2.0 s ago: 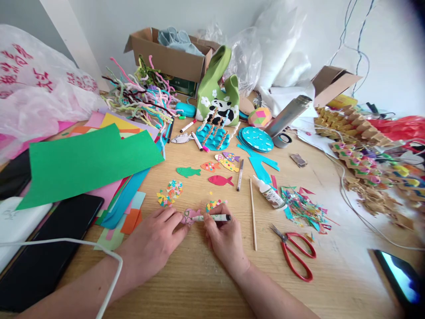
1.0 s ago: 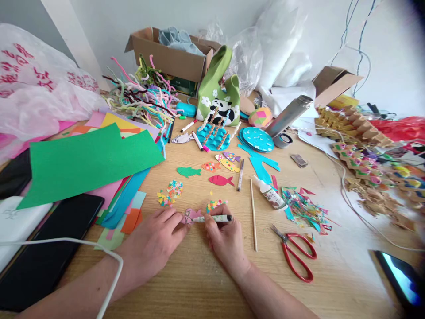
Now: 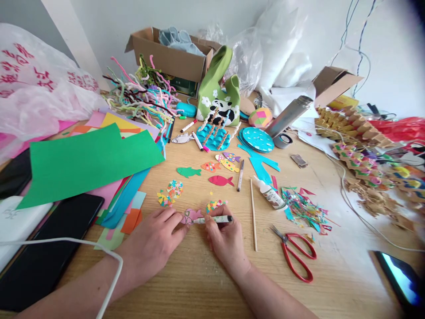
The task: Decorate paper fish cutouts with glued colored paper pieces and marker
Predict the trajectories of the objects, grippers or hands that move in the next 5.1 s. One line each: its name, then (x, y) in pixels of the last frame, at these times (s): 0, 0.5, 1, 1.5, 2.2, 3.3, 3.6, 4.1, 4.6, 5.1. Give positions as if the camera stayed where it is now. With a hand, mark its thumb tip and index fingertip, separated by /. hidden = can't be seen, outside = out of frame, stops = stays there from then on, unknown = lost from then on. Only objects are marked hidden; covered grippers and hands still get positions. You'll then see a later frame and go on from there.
white marker with black end: (212, 220) (212, 220) (211, 220) (210, 220) (209, 220) (221, 219) (219, 218) (217, 220) (219, 221) (215, 220)
left hand: (175, 233)/(185, 230) (175, 232)/(185, 228) (175, 232)/(185, 229) (175, 232)/(185, 229) (174, 231)/(185, 229) (176, 227)/(194, 222) stops
right hand: (205, 214)/(211, 223) (204, 215)/(210, 224) (202, 214)/(209, 224) (201, 215)/(208, 224) (202, 215)/(208, 224) (210, 214)/(210, 214) (211, 212)/(212, 215) (208, 217)/(212, 221) stops

